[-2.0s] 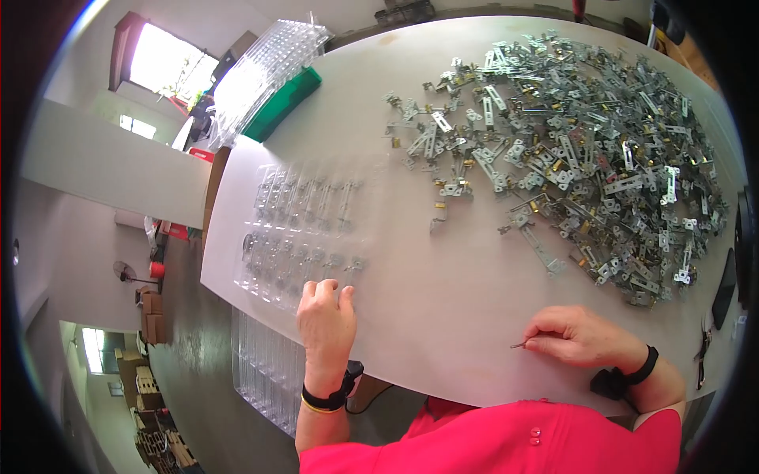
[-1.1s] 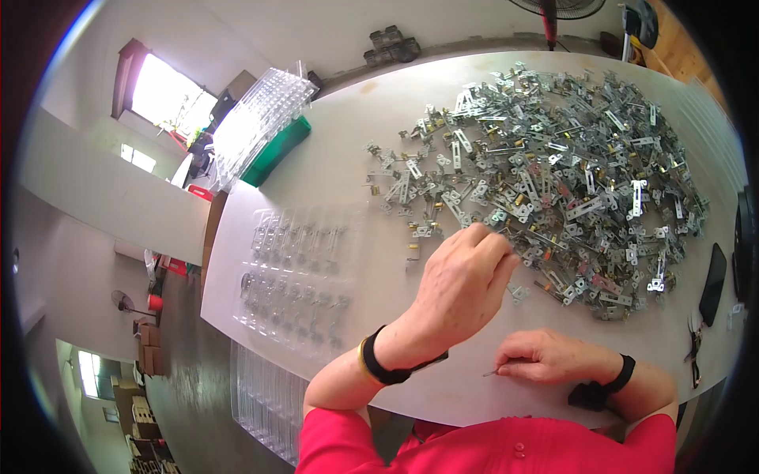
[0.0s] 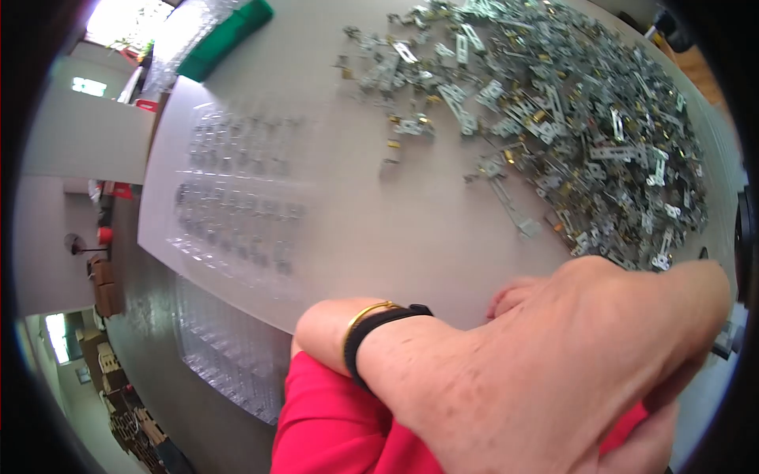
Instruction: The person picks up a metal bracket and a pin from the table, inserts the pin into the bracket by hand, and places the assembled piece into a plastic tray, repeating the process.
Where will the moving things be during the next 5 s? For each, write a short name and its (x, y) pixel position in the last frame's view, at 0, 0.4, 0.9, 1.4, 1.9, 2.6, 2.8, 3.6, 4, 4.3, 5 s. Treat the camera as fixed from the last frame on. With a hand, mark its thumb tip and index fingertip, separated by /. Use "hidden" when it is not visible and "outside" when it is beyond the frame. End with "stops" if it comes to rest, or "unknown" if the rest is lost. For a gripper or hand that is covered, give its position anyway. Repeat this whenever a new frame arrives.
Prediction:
slotted metal bracket: (393, 150) (393, 150) (393, 150) (393, 150) (393, 150) (393, 150) (393, 150) (532, 185) (582, 202) (573, 215) (549, 193)
thin metal pin: (491, 328) (493, 329) (491, 329) (491, 328) (492, 329) (494, 330) (494, 330) (505, 332) (631, 176) (587, 169) (568, 178)
left hand: (643, 378)/(639, 366) (616, 358)/(611, 351) (624, 371)/(618, 363) (648, 384)/(645, 375) (625, 377)/(619, 369) (431, 153)/(407, 131) (413, 159)/(383, 140) (523, 195)/(520, 190) (558, 222)/(560, 224) (551, 233)/(548, 230) (540, 201)/(533, 189)
right hand: (506, 338)/(485, 312) (507, 330)/(505, 327) (510, 327)/(507, 324) (508, 327)/(506, 324) (507, 327)/(505, 324) (510, 331)/(506, 325) (510, 331)/(506, 327) (524, 334)/(518, 330) (636, 198)/(629, 190) (599, 181)/(590, 180) (585, 180)/(582, 176)

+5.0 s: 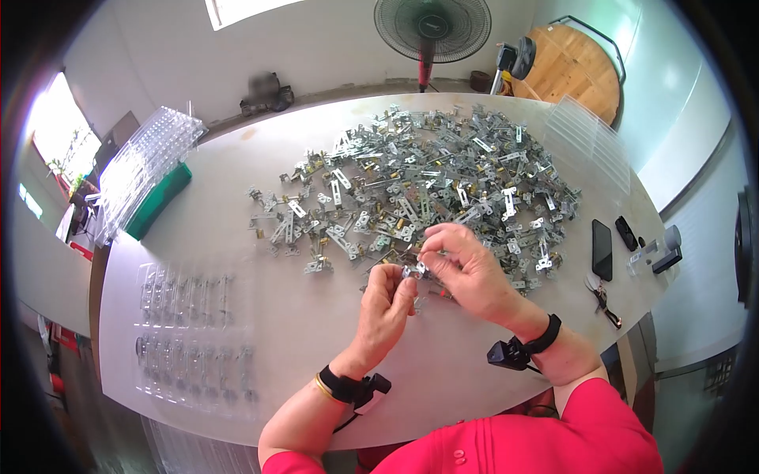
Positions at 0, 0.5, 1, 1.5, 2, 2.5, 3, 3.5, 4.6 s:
slotted metal bracket: (414, 273) (387, 292) (388, 291) (404, 279) (424, 289) (392, 287) (393, 291) (402, 289) (405, 301)
thin metal pin: (417, 257) (415, 262) (408, 261) (410, 269) (413, 267) (417, 264) (419, 265) (419, 268) (421, 279)
left hand: (413, 280)/(406, 275) (378, 263)/(393, 261) (385, 263)/(392, 262) (403, 275)/(402, 273) (427, 294)/(420, 283) (384, 266)/(398, 264) (388, 267)/(399, 269) (402, 274)/(404, 273) (405, 274)/(411, 276)
right hand: (428, 252)/(427, 251) (428, 268)/(430, 268) (424, 268)/(425, 265) (424, 275)/(423, 267) (431, 268)/(430, 262) (432, 270)/(432, 269) (435, 270)/(437, 269) (432, 271)/(434, 266) (434, 283)/(435, 280)

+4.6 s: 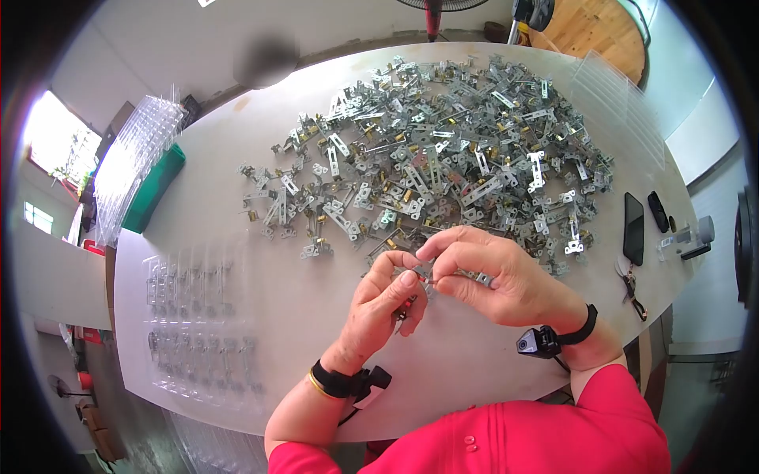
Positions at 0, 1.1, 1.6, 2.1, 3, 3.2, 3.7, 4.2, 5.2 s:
slotted metal bracket: (410, 296) (396, 255) (406, 290) (414, 290) (399, 293) (400, 294) (413, 294) (440, 288) (436, 281)
thin metal pin: (427, 280) (437, 237) (423, 262) (423, 268) (429, 253) (430, 255) (437, 257) (427, 269) (441, 254)
left hand: (409, 269)/(418, 265) (384, 267)/(406, 245) (393, 264)/(421, 271) (412, 274)/(424, 281) (386, 258)/(410, 274) (386, 260)/(411, 275) (409, 275)/(426, 283) (434, 296)/(440, 292) (413, 276)/(428, 273)
right hand: (443, 284)/(444, 281) (447, 241)/(444, 242) (438, 268)/(437, 262) (442, 271)/(444, 258) (447, 261)/(449, 260) (447, 263)/(451, 261) (453, 257)/(451, 252) (442, 266)/(443, 276) (452, 254)/(455, 257)

